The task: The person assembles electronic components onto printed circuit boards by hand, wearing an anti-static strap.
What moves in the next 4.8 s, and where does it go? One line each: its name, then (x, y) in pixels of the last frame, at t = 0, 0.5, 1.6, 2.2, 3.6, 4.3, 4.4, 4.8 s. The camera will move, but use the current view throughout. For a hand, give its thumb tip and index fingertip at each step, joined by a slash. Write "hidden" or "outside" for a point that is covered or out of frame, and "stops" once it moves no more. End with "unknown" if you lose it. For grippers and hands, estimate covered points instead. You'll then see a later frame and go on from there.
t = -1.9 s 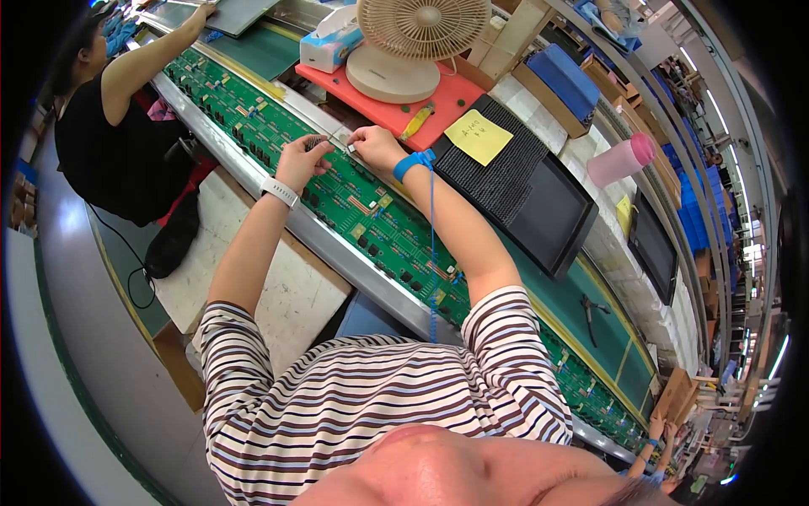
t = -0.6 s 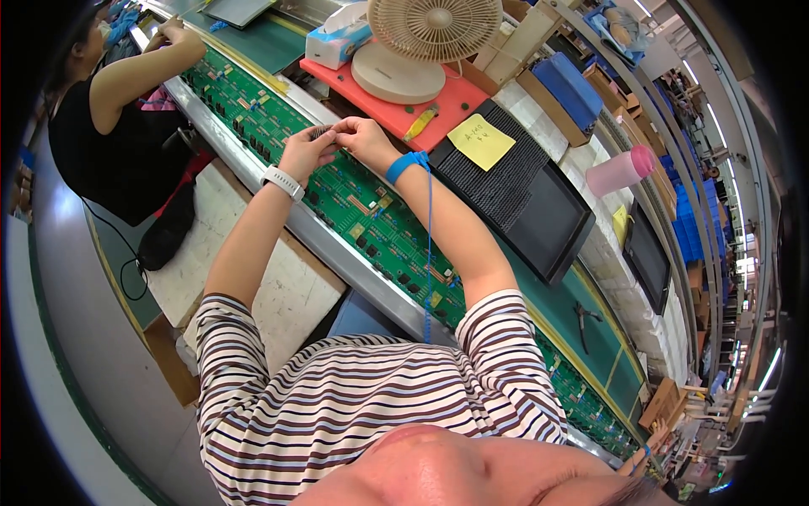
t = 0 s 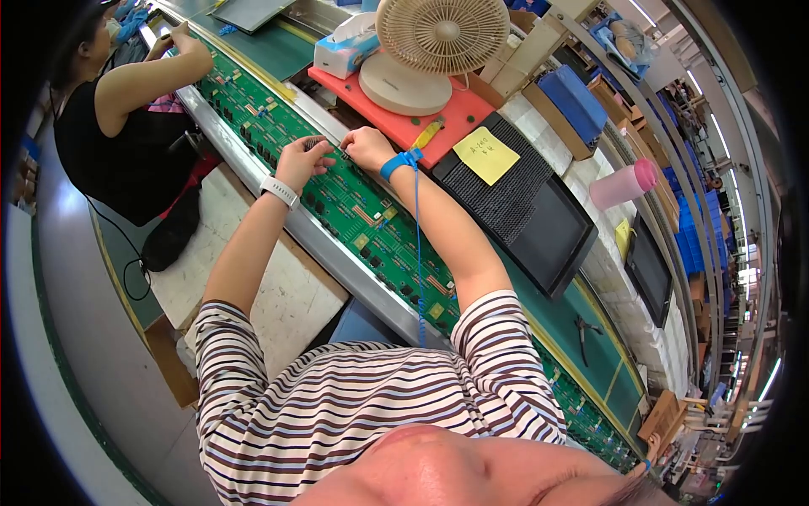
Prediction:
small bunch of black components: (312, 144) (315, 141) (303, 136) (297, 135) hidden (326, 134) (318, 132) (304, 129)
left hand: (325, 141)/(325, 139) (325, 137)/(326, 136) (315, 138)/(315, 131) (300, 138)/(295, 125) (314, 150)/(310, 141) (336, 135)/(340, 130) (331, 133)/(332, 125) (321, 129)/(321, 124)
right hand: (350, 148)/(343, 148) (330, 151)/(332, 140) (340, 140)/(337, 143) (328, 149)/(328, 150) (340, 169)/(343, 168) (336, 140)/(335, 137) (339, 137)/(336, 135) (347, 141)/(340, 143)

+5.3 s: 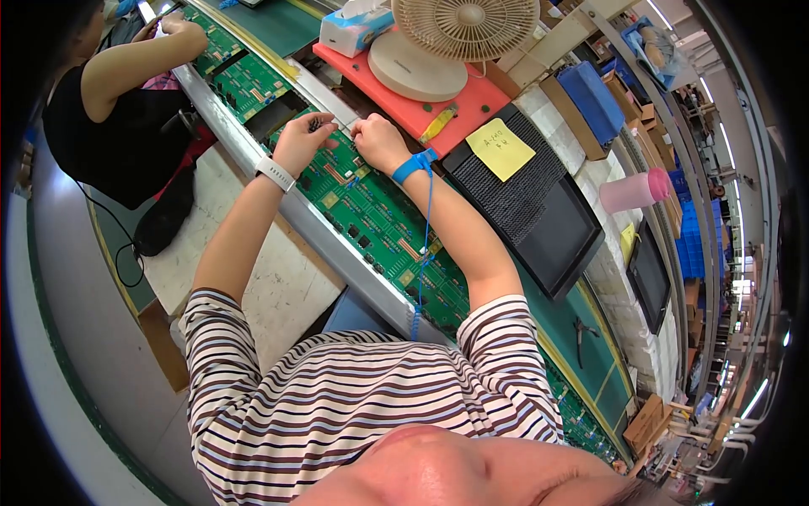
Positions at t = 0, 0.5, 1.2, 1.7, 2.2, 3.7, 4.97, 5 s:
left hand: (332, 125)/(333, 118) (337, 121)/(337, 113) (319, 113)/(321, 109) (318, 119)/(322, 113) (318, 112)/(321, 105) (318, 106)/(315, 97) (318, 195)/(290, 159) (317, 195)/(290, 159)
right hand: (358, 134)/(354, 137) (344, 139)/(343, 133) (352, 128)/(343, 128) (350, 128)/(346, 130) (335, 131)/(333, 126) (324, 123)/(323, 113) (331, 113)/(332, 115) (329, 115)/(330, 116)

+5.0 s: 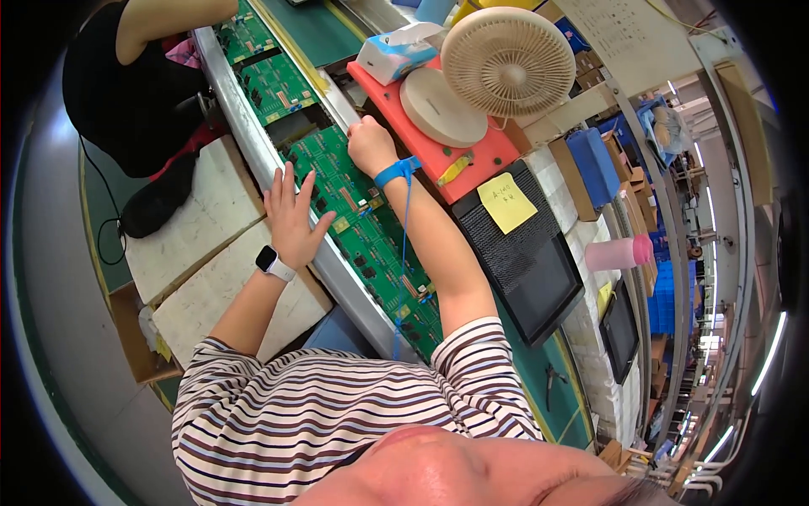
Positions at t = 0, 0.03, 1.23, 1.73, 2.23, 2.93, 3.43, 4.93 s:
yellow sticky note: (507, 202) (507, 202) (479, 163) (476, 148) (475, 156) stops
yellow utility knife: (455, 168) (455, 168) (455, 168) (455, 168) (443, 173) (482, 146) (463, 155) (463, 155)
right hand: (354, 135)/(353, 137) (352, 136)/(351, 137) (489, 149)/(501, 135) (452, 161)/(457, 160) (436, 182)/(437, 160) (458, 170)/(462, 155) (432, 179)/(440, 163) (512, 268)/(524, 245)

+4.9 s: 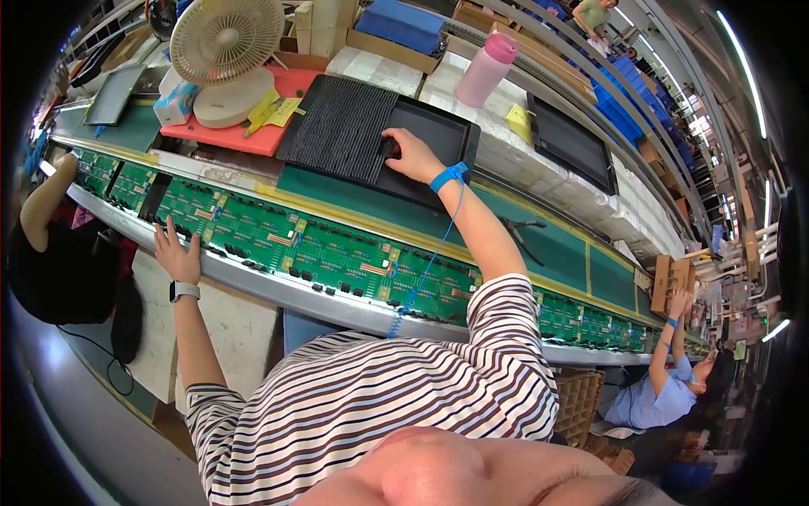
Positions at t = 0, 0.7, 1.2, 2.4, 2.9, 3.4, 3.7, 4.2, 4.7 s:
stack of black components: (391, 148) (273, 197) (233, 204) (171, 193) (165, 191) (171, 185) (188, 190) (217, 198) (188, 202)
small black component with metal pins: hidden hidden hidden (254, 219) hidden hidden hidden (268, 204) (221, 174)
left hand: (192, 235)/(167, 216) (273, 222)/(243, 177) (236, 209)/(230, 195) (180, 190)/(176, 185) (174, 193)/(171, 188) (180, 185)/(180, 184) (196, 193)/(196, 190) (223, 205)/(221, 197) (199, 204)/(198, 196)
right hand: (389, 161)/(385, 135) (278, 214)/(269, 168) (232, 220)/(229, 178) (257, 217)/(254, 220) (248, 255)/(248, 247) (257, 259)/(258, 246) (282, 264)/(284, 254) (272, 205)/(271, 204) (222, 171)/(218, 174)

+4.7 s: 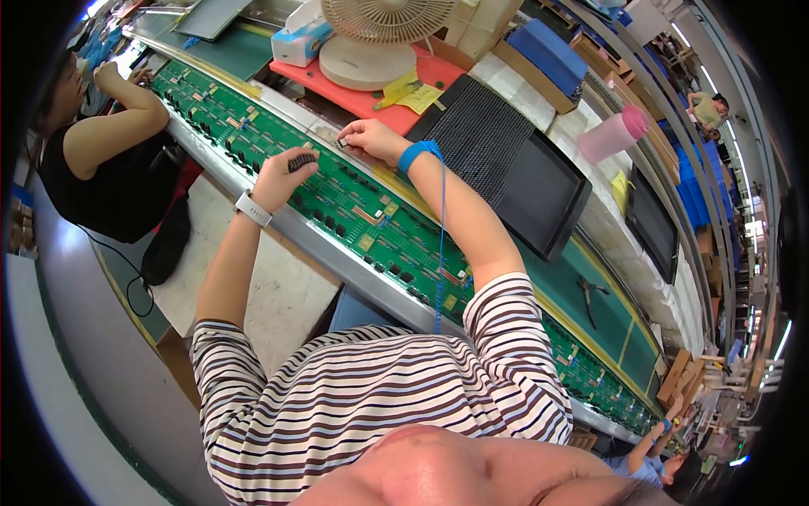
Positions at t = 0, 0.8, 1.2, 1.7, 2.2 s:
stack of black components: (301, 161) (286, 145) (292, 138) (277, 147) (286, 155)
left hand: (315, 168)/(313, 157) (302, 145)/(299, 143) (306, 135)/(311, 137) (288, 146)/(280, 141) (296, 157)/(288, 152)
right hand: (345, 139)/(338, 140) (337, 150)/(334, 149) (311, 148)/(313, 137) (330, 140)/(324, 142) (325, 145)/(325, 146)

